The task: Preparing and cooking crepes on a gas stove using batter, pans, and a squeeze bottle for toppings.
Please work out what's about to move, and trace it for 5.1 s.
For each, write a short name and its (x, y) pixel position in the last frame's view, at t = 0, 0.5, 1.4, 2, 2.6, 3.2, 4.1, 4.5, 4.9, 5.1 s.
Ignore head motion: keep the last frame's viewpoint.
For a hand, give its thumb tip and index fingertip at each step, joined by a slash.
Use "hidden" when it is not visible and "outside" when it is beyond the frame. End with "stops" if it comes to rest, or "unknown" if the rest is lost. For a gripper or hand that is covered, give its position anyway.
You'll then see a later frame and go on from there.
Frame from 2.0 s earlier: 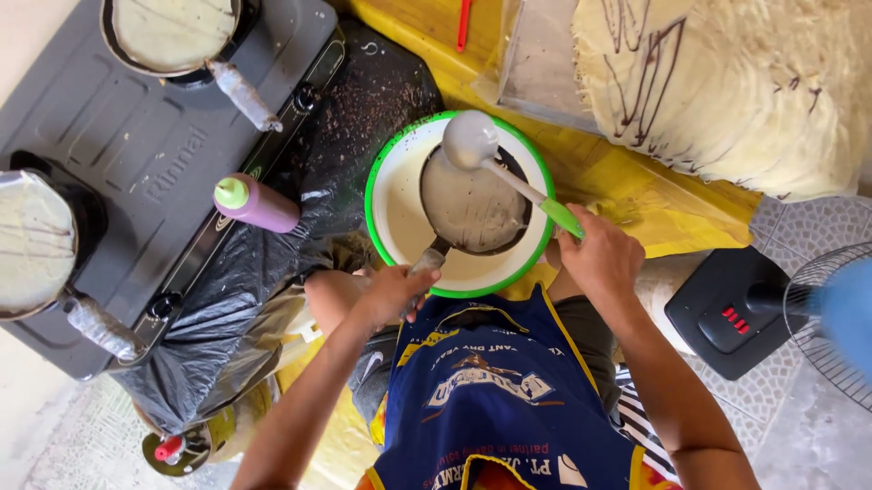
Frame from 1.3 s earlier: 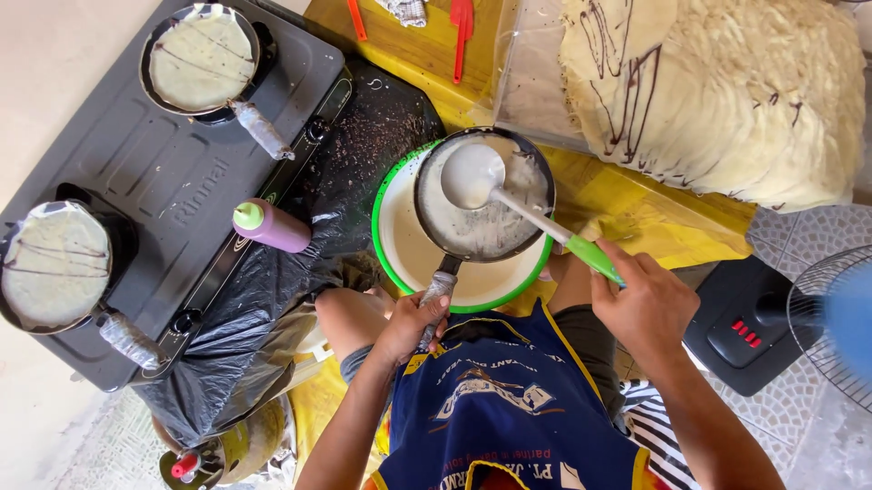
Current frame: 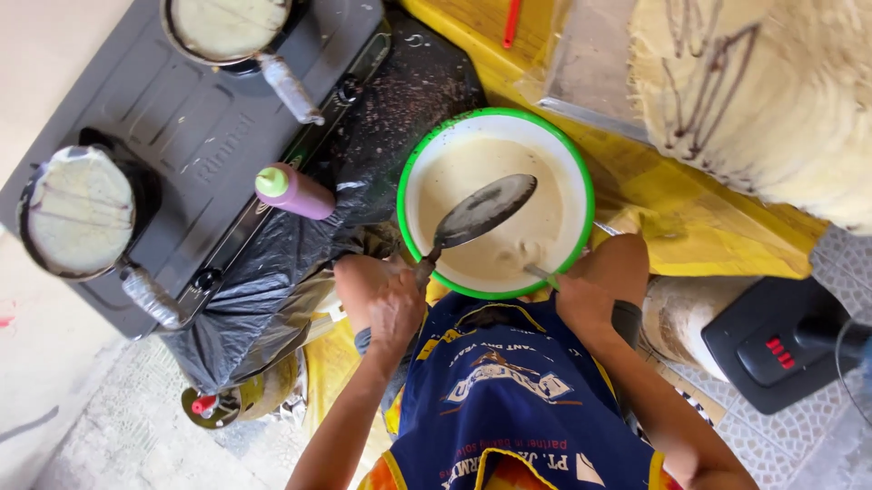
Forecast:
small black frying pan with wrapped handle: (485, 210) (469, 186) outside (229, 13) stops
small black frying pan with wrapped handle: (228, 20) (228, 20) outside outside outside (157, 265) (472, 221) (464, 209) (245, 218) (111, 295)
ladle with green handle: (537, 271) (554, 279) (554, 279) (554, 279) (554, 279) (554, 279) (554, 279) (554, 279) (554, 279) (557, 272)
purple squeeze bottle with green cap: (297, 193) (297, 193) (297, 193) (297, 193) (297, 193) (297, 193) (520, 208) (565, 260) (371, 162) (293, 179)
thin crepe with chocolate lines: (228, 19) (228, 19) outside outside (705, 8) stops
thin crepe with chocolate lines: hidden hidden outside (229, 13) stops
left hand: (427, 278)/(408, 286) (429, 272)/(411, 275) (280, 72)/(300, 91) (396, 199)/(435, 233) (453, 239)/(466, 242) (307, 346)/(305, 345) (458, 314)/(454, 331) (456, 308)/(447, 326) (331, 344)/(332, 351) (282, 379)/(284, 370)
right hand: (559, 286)/(561, 291) (453, 184)/(452, 150) (563, 94)/(529, 83) (739, 135)/(771, 92) (707, 90)/(739, 65) (327, 227)/(342, 187) (523, 245)/(528, 198) (544, 271)/(562, 225) (367, 195)/(380, 138) (297, 208)/(300, 152)

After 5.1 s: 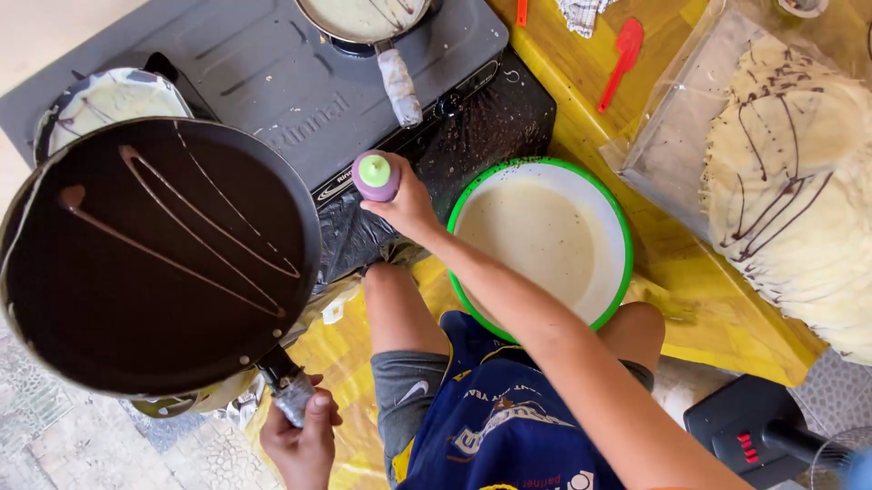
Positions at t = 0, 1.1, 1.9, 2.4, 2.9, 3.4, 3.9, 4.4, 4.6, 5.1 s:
small black frying pan with wrapped handle: (161, 256) (533, 225) (526, 214) (567, 189) (578, 262) (607, 251) (563, 239) (570, 263) (561, 267) (543, 254)
ladle with green handle: (597, 334) (649, 293) (653, 233) (633, 275) (631, 275) (675, 285) (685, 269) (596, 331) (584, 330) (589, 336)
left hand: (325, 393)/(320, 380) (478, 293)/(445, 304) (479, 290)/(480, 316) (520, 289)/(521, 313) (527, 313)/(505, 330) (533, 340)/(521, 356) (501, 326)/(475, 330) (483, 318)/(463, 324) stops
right hand: (367, 207)/(389, 153) (698, 331)/(699, 313) (703, 299)/(708, 274) (705, 345)/(698, 318) (668, 333)/(674, 307) (728, 366)/(740, 344) (720, 348)/(738, 324) (614, 346)/(613, 352) (601, 349)/(598, 346) (536, 341)/(534, 320)

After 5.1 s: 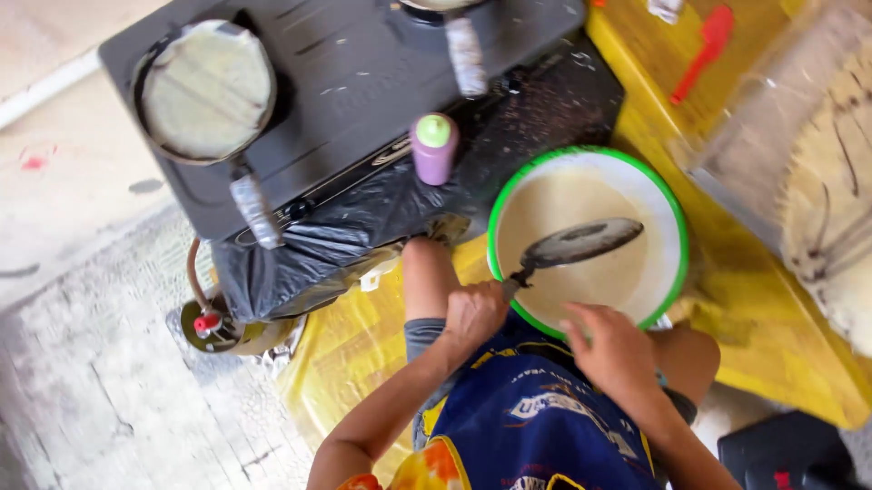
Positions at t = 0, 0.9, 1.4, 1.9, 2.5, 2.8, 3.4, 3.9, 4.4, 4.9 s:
small black frying pan with wrapped handle: (582, 242) (332, 106) (201, 89) (198, 96) stops
small black frying pan with wrapped handle: (204, 91) (227, 18) (625, 139) outside (510, 107) (286, 211) (486, 240) (584, 265) (258, 205) (465, 201)
purple squeeze bottle with green cap: (433, 150) (433, 150) (433, 150) (433, 150) (433, 150) (433, 150) (570, 303) (675, 301) (468, 170) (411, 154)
thin crepe with chocolate lines: (206, 91) (230, 17) (621, 138) (746, 153) outside stops
left hand: (505, 298)/(493, 299) (350, 206)/(366, 227) (224, 182)/(256, 191) (318, 282)/(370, 297) (567, 320)/(556, 275) (404, 340)/(396, 331) (466, 346)/(456, 359) (536, 357)/(521, 367) (374, 345)/(369, 345) (454, 339)/(437, 345)
right hand: (562, 326)/(563, 306) (374, 164)/(322, 160) (707, 309)/(652, 263) outside (591, 260)/(567, 291) (436, 249)/(455, 225) (534, 322)/(544, 259) (641, 335)/(668, 291) (450, 203)/(484, 149) (557, 291)/(566, 263)

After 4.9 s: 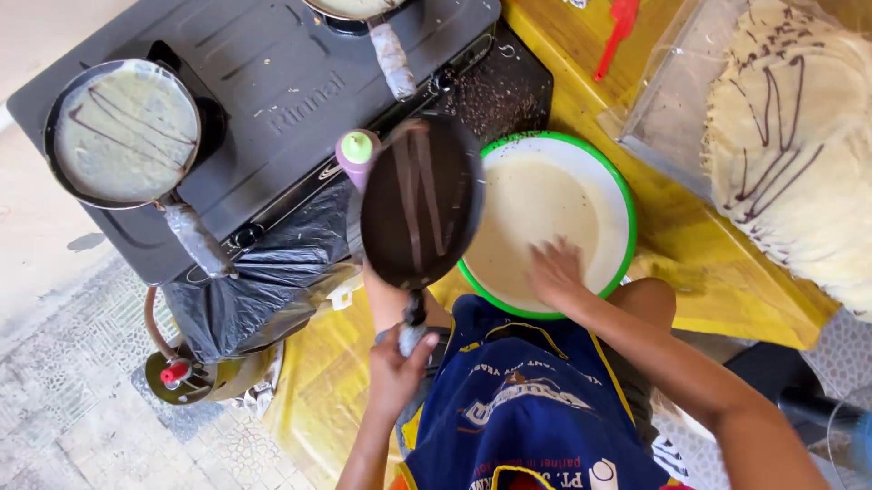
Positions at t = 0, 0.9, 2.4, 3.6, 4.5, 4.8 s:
small black frying pan with wrapped handle: (420, 200) (521, 208) (570, 226) (575, 218) (543, 209) (528, 199)
ladle with green handle: hidden (634, 260) (620, 226) (596, 293) (600, 313) (600, 313)
left hand: (432, 336)/(417, 346) (475, 271)/(462, 288) (525, 281)/(507, 300) (482, 291)/(458, 294) stops
right hand: (526, 274)/(530, 246) (681, 301)/(683, 276) (664, 292)/(670, 261) (628, 322)/(629, 316) (595, 243)/(598, 226) (424, 96)/(435, 86)

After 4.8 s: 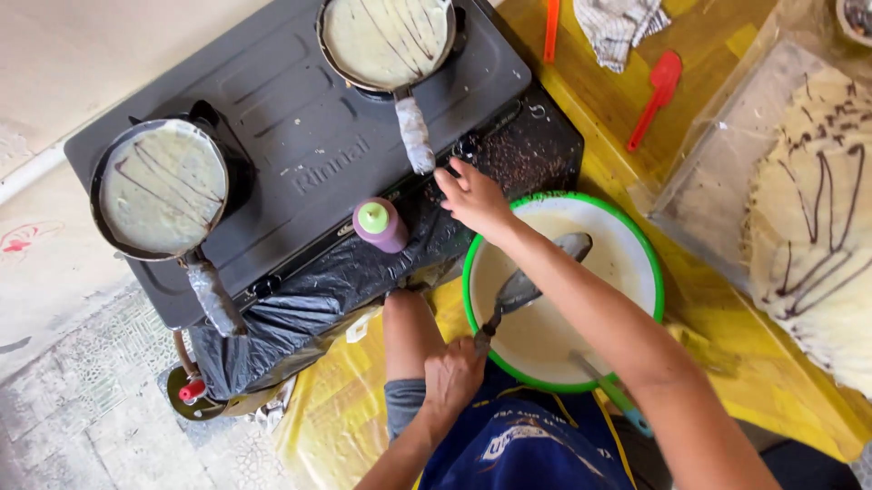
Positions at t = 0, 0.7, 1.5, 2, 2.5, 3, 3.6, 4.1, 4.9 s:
small black frying pan with wrapped handle: (387, 37) (680, 46) (867, 202) (848, 175) (289, 266) (358, 300) (570, 323) (414, 255) (491, 280)
small black frying pan with wrapped handle: (542, 272) (427, 44) (391, 60) stops
purple squeeze bottle with green cap: (381, 226) (381, 226) (381, 226) (381, 226) (381, 226) (469, 235) (647, 404) (562, 282) (390, 225)
thin crepe with chocolate lines: (387, 35) (673, 46) (782, 161) (830, 212) stops
left hand: (486, 352)/(469, 354) (438, 150)/(445, 166) (488, 322)/(505, 355) (553, 338)/(551, 329) (398, 399)/(390, 390) (394, 418)/(386, 433) (528, 418)/(512, 425) (431, 400)/(416, 410) (464, 392)/(441, 405)
right hand: (440, 176)/(455, 159) (699, 223)/(668, 205) outside (787, 303)/(817, 296) (434, 289)/(446, 281) (448, 252)/(477, 198) (621, 412)/(638, 366) (536, 307)/(567, 239) (608, 384)/(615, 362)

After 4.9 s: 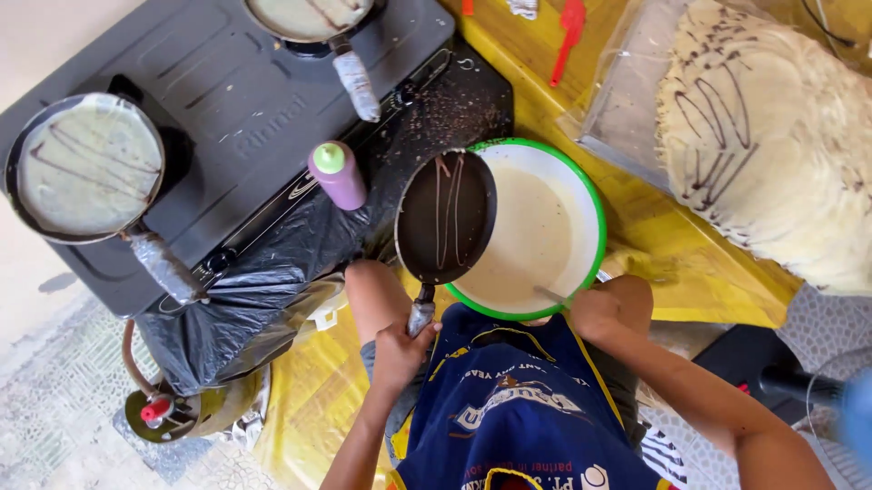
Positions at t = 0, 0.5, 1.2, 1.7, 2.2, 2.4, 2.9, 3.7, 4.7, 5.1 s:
small black frying pan with wrapped handle: (446, 215) (497, 209) (490, 196) (487, 177) (539, 229) (538, 239) (569, 216) (499, 211) (544, 218) (547, 220)
ladle with green handle: (559, 299) (624, 257) (597, 218) (599, 202) (602, 220) (590, 234) (664, 217) (600, 272) (659, 198) (646, 197)
left hand: (437, 324)/(418, 343) (449, 291)/(421, 298) (465, 264)/(454, 287) (483, 288)/(479, 298) (496, 271)/(484, 294) (500, 292)/(481, 308) (515, 315)/(494, 330) (449, 303)/(418, 311) (488, 308)/(481, 322) (489, 311)/(482, 324)
right hand: (569, 307)/(572, 287) (660, 285)/(664, 283) (656, 273)/(651, 247) (670, 265)/(659, 240) (652, 281)/(651, 250) (635, 290)/(636, 260) (707, 294)/(708, 265) (631, 309)/(628, 289) (691, 280)/(683, 256) (677, 283)/(675, 257)

